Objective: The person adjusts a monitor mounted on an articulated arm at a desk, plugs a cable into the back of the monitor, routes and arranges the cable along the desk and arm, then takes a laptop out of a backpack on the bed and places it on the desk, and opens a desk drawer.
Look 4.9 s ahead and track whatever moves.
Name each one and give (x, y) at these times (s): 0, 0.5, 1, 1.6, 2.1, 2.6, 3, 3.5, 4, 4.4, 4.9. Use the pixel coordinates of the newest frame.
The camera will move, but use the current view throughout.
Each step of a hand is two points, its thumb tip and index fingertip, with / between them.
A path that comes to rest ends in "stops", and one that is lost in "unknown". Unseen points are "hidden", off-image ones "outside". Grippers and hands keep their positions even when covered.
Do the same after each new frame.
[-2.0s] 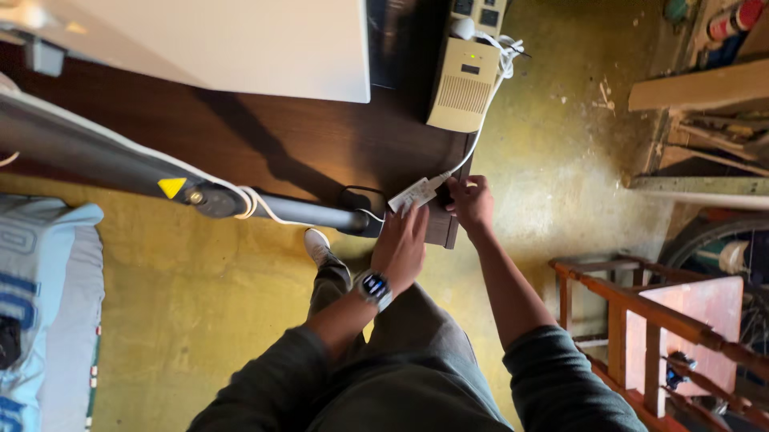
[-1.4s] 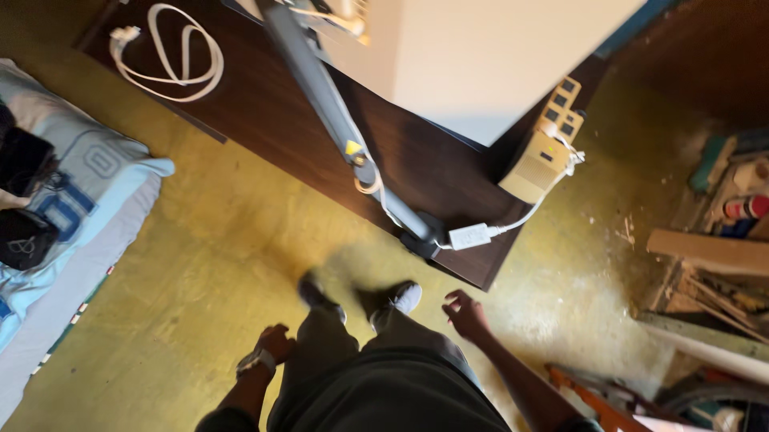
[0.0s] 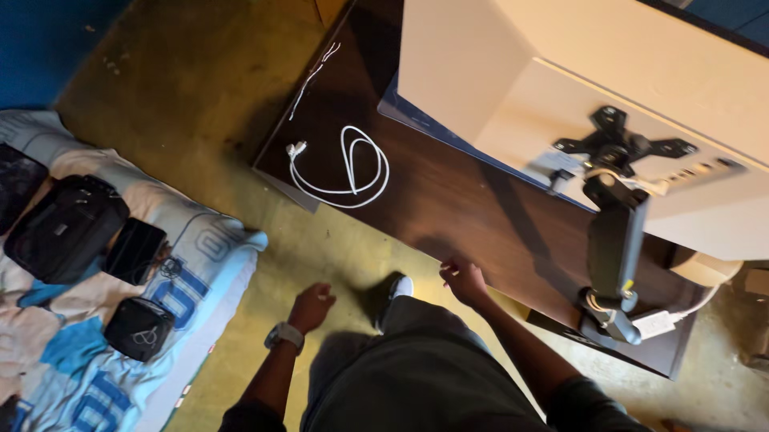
white LG monitor: (589, 114) (589, 114) (589, 114) (589, 114) (622, 244) (611, 209) stops
white HDMI cable: (345, 168) (345, 168) (345, 168) (345, 168) (345, 168) (345, 168) (424, 277) (405, 250) (405, 251) (445, 280) outside
black articulated monitor arm: (615, 246) (615, 246) (615, 246) (615, 246) (723, 366) (686, 341) stops
left hand: (335, 298)/(328, 286) (346, 247)/(345, 242) (346, 268)/(344, 264) (417, 226)/(407, 203) (526, 206)/(512, 172) (372, 224)/(355, 207) (344, 283)/(337, 275) (359, 281)/(341, 279) (358, 285)/(352, 280) (375, 276)/(379, 271) outside
right hand: (443, 273)/(445, 269) (461, 287)/(462, 284) (452, 301)/(452, 299) outside outside (739, 345)/(765, 338) (444, 302)/(451, 289) (415, 274)/(422, 269) (416, 278)/(419, 273) (460, 314)/(463, 303) outside

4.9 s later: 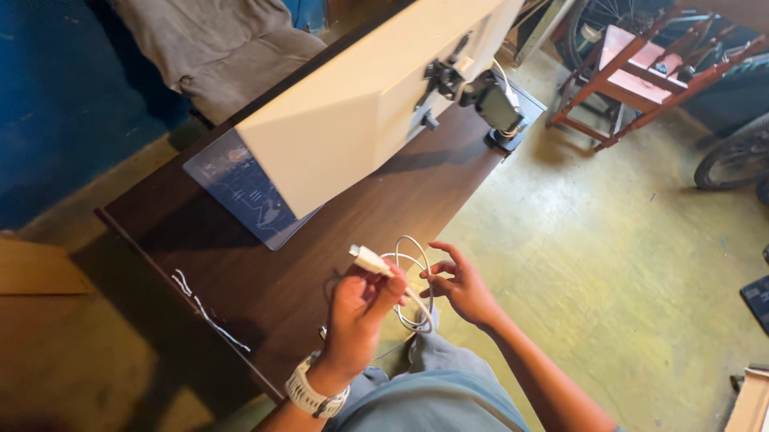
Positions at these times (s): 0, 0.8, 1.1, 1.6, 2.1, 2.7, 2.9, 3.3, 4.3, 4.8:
white LG monitor: (384, 102) (384, 102) (384, 102) (384, 102) (384, 102) (384, 102) (384, 102) (384, 102) (430, 51) (464, 33)
white HDMI cable: (406, 286) (511, 209) (528, 161) (554, 95) (608, 30) (617, 37) (615, 33) (594, 44) (598, 44) (603, 40)
left hand: (397, 280)/(398, 277) (507, 159)/(508, 155) (511, 127)/(504, 121) (566, 55)/(561, 51) (597, 24)/(596, 24) (602, 22)/(588, 12) (611, 22)/(600, 18) (615, 13)/(606, 8) outside outside
right hand: (431, 278)/(430, 246) (511, 215)/(499, 212) (528, 168)/(518, 166) (557, 117)/(541, 118) (596, 8)/(579, 30) (551, 9)/(545, 17) (545, 6)/(540, 14) stops

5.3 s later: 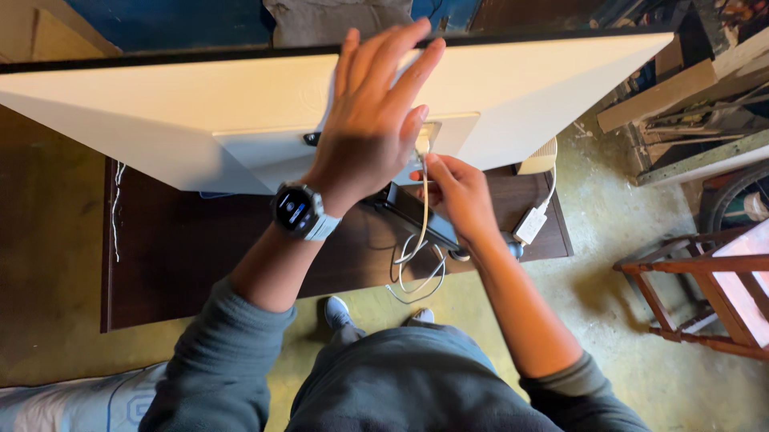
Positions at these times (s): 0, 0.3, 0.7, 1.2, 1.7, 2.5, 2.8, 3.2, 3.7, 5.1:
white HDMI cable: (418, 252) (409, 233) (416, 219) (379, 229) (384, 232) (370, 216) (362, 156) stops
left hand: (418, 110)/(433, 47) (364, 214)/(360, 195) (410, 247)/(406, 235) (364, 227)/(364, 232) (330, 177)/(339, 181) (345, 187)/(343, 179) (337, 200)/(320, 173) (319, 233)/(307, 207) (309, 243)/(307, 226) (172, 141)/(168, 148)
right hand: (432, 159)/(420, 168) (456, 229)/(452, 225) (425, 236)/(425, 227) (406, 191)/(407, 184) (384, 157)/(385, 144) (382, 162)/(384, 136) (434, 169)/(438, 149) (437, 250)/(439, 239) (381, 263)/(381, 259) (224, 209)/(231, 209)

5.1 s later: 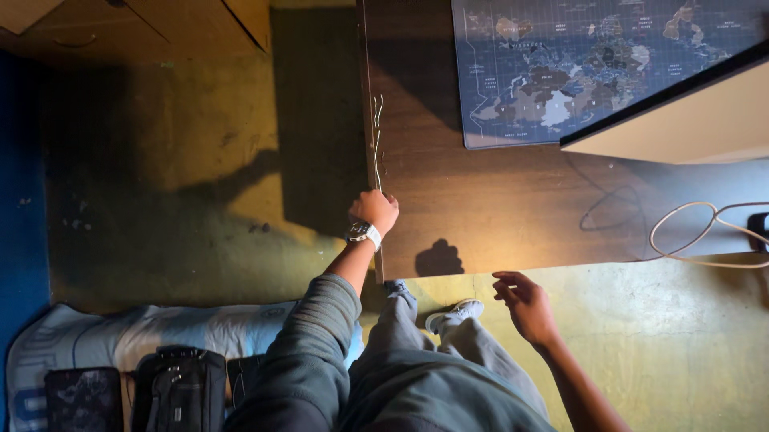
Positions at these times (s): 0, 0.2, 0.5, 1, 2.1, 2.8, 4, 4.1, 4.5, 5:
white HDMI cable: (709, 230) (709, 230) (709, 230) (709, 230) (709, 230) (650, 225) (484, 187) (484, 191) (497, 199) (531, 198)
short white twist tie: (379, 110) (379, 110) (383, 100) (363, 115) (692, 201) (719, 230) (552, 281) (548, 281) hidden hidden
left hand: (390, 198)/(382, 203) (382, 162)/(379, 164) (375, 108)/(375, 111) (363, 124)/(352, 124) (674, 210)/(676, 192) (696, 220)/(687, 219) (557, 280)/(544, 269) (552, 279)/(538, 265) (546, 255)/(540, 252) (557, 260)/(546, 253)
right hand: (498, 285)/(494, 277) (505, 289)/(501, 282) (521, 299)/(518, 292) (527, 310)/(526, 303) (732, 267)/(729, 255) (656, 235)/(675, 210) (526, 212)/(520, 200) (531, 212)/(521, 211) (546, 203)/(541, 189) (575, 213)/(566, 210)

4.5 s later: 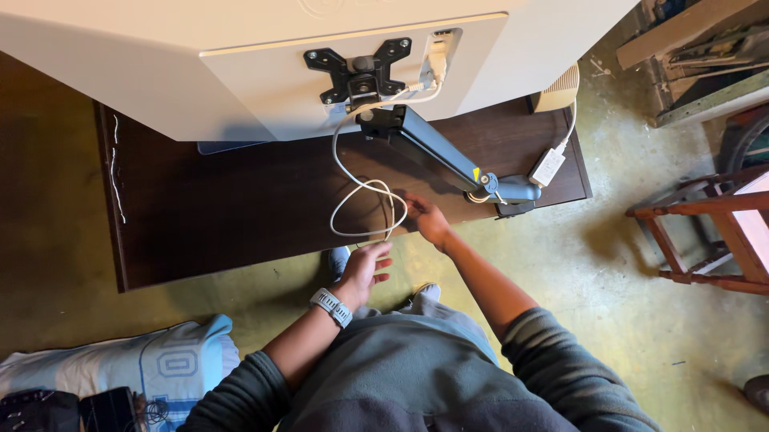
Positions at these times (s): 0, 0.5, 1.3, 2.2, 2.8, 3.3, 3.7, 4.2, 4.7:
white HDMI cable: (367, 202) (383, 194) (433, 171) (561, 101) (539, 131) (547, 174) (585, 232) (593, 280) (498, 276)
left hand: (387, 244)/(389, 246) (405, 255)/(399, 249) (447, 206)/(451, 204) (402, 220)/(408, 213) (357, 161)/(352, 167) (393, 169)/(394, 169) (485, 217)/(490, 211) (615, 254)/(615, 253) (509, 272)/(502, 273)
right hand: (406, 206)/(404, 194) (413, 205)/(407, 203) (465, 165)/(465, 179) (746, 112)/(720, 130) (642, 135)/(621, 147) unknown

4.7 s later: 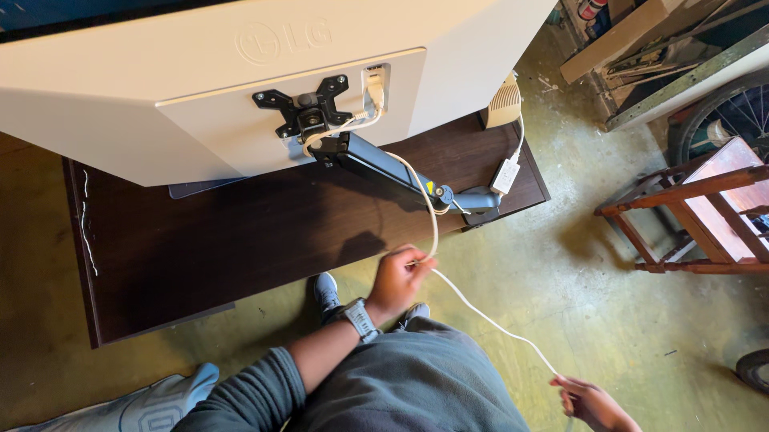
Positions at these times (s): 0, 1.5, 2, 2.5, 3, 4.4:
white HDMI cable: (435, 266) (420, 158) (431, 174) (421, 189) (444, 160) (428, 242)
left hand: (432, 261)/(428, 263) (412, 160)/(416, 152) (416, 236)/(419, 224) (469, 214)/(449, 181) (528, 287)/(527, 289) (307, 304)/(288, 320)
right hand: (554, 374)/(544, 380) (434, 168)/(437, 176) (476, 202)/(474, 201) (440, 212)/(418, 202) (494, 194)/(493, 179) (450, 208)/(449, 207)

